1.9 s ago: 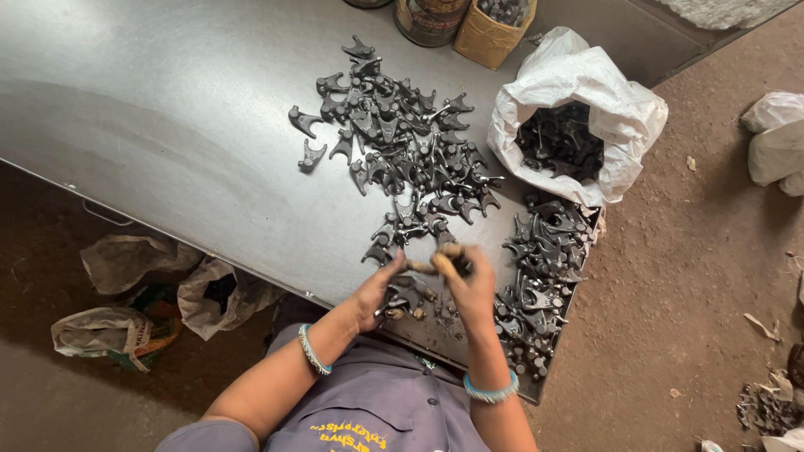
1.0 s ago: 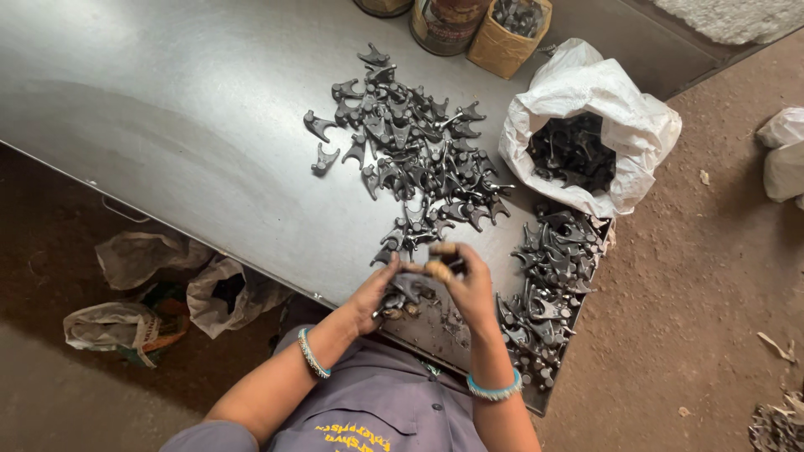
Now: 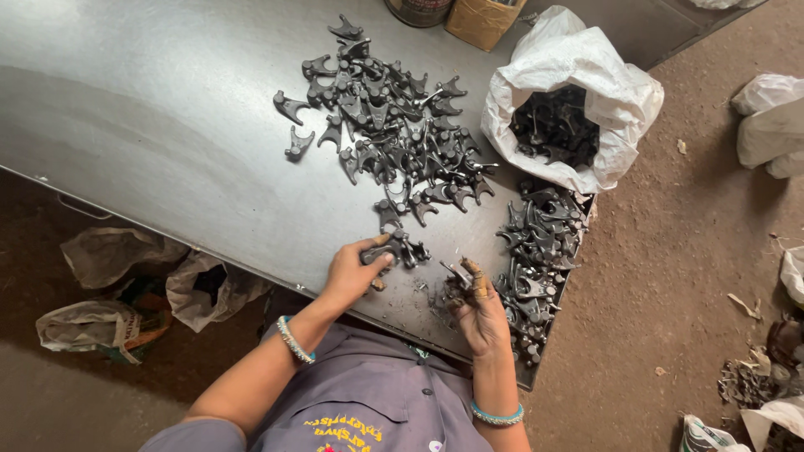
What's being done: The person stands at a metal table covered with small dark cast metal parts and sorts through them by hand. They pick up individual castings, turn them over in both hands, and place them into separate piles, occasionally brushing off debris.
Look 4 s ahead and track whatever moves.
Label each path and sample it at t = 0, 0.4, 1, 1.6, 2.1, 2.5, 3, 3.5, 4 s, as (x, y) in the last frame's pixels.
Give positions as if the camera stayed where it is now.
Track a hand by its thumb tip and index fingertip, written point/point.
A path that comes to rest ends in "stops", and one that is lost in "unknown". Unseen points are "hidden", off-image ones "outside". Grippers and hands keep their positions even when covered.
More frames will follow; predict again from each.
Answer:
bunch of dark metal fork castings: (376, 255) (387, 259) (373, 271) (367, 268) (390, 284) (381, 272) (389, 273) (402, 275) (548, 138)
dark metal fork casting: (457, 275) (462, 275) (378, 266) (370, 263) hidden hidden hidden hidden hidden
dark metal fork casting: hidden hidden (427, 254) (449, 261) (412, 279) hidden hidden hidden hidden
dark metal fork casting: hidden hidden hidden hidden hidden hidden (416, 283) (428, 277) (527, 264)
left hand: (391, 258)/(387, 238) (407, 257)/(409, 251) (372, 235)/(395, 251) (366, 240)/(397, 242) (389, 250)/(412, 263) (378, 234)/(400, 249) (384, 228)/(409, 250) (400, 232)/(425, 257) (529, 94)/(547, 111)
right hand: (480, 277)/(466, 264) (487, 271)/(472, 276) (423, 267)/(439, 238) (468, 271)/(460, 256) (437, 267)/(424, 269) (407, 262)/(417, 242) (417, 291)/(437, 262) (438, 289)/(455, 264) (520, 280)/(548, 270)

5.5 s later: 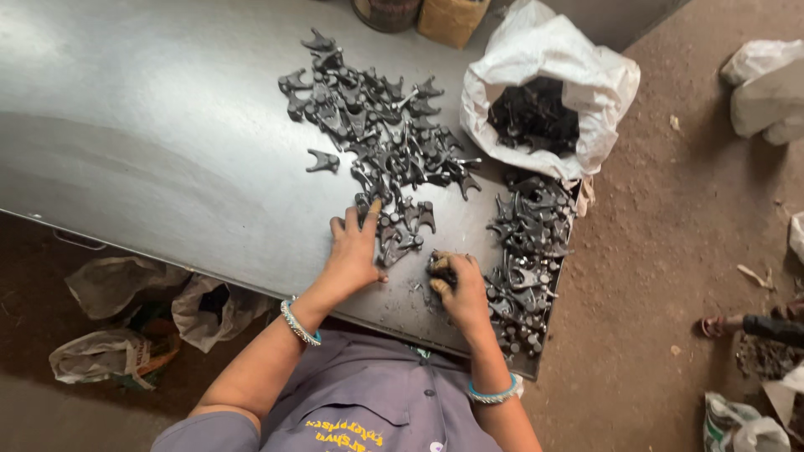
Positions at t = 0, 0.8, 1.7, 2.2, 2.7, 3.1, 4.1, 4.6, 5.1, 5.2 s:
bunch of dark metal fork castings: hidden hidden hidden hidden hidden (371, 271) (367, 258) (402, 288) (383, 278) (391, 283)
dark metal fork casting: (441, 269) (440, 283) (450, 272) (437, 274) (404, 294) hidden hidden hidden hidden hidden
left hand: (386, 280)/(376, 202) (381, 277)/(375, 203) (409, 278)/(394, 215) (421, 274)/(420, 270) (392, 256)/(411, 270) (360, 235)/(383, 255) (382, 266)/(380, 246) (401, 252)/(414, 268) (391, 257)/(397, 249) (399, 263)/(405, 252)
right hand: (433, 281)/(439, 261) (558, 358)/(572, 344) (447, 287)/(462, 263) (454, 280)/(452, 263) (431, 282)/(438, 262) (446, 263)/(456, 242) (415, 284)/(432, 262) (434, 281)/(436, 264) (431, 266)/(438, 247) (435, 271)/(450, 252)

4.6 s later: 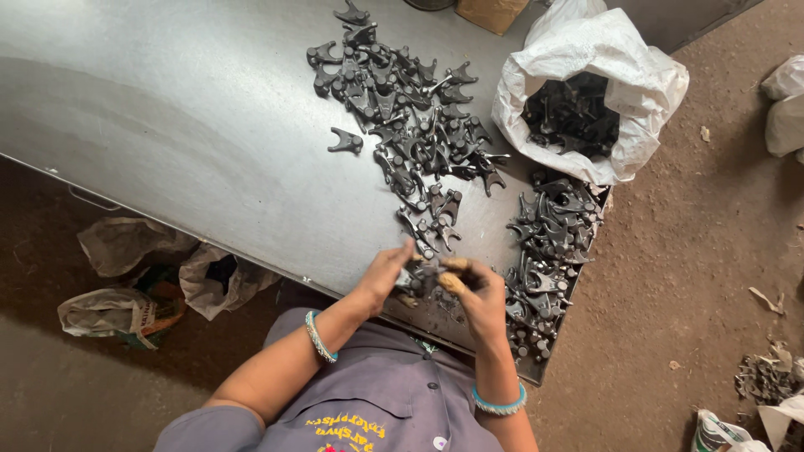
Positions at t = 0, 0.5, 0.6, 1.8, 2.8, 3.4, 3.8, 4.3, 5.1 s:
bunch of dark metal fork castings: (413, 277) (395, 265) (403, 272) (410, 268) (405, 270) (393, 265) (397, 273) stops
dark metal fork casting: hidden hidden hidden (462, 251) (442, 245) (421, 260) (426, 261) (431, 264) (431, 265)
left hand: (416, 242)/(427, 258) (406, 246)/(412, 238) (414, 253)/(420, 242) (411, 233)/(423, 252) (417, 253)/(425, 249) (401, 245)/(410, 241) (411, 252)/(416, 250) (411, 249)/(423, 247) (415, 262)/(423, 256)
right hand: (447, 274)/(451, 257) (445, 258)/(454, 240) (449, 264)/(465, 246) (475, 255)/(476, 233) (468, 239)/(458, 228) (439, 258)/(450, 240) (441, 279)/(444, 254) (447, 276)/(454, 273) (452, 275)/(456, 267)

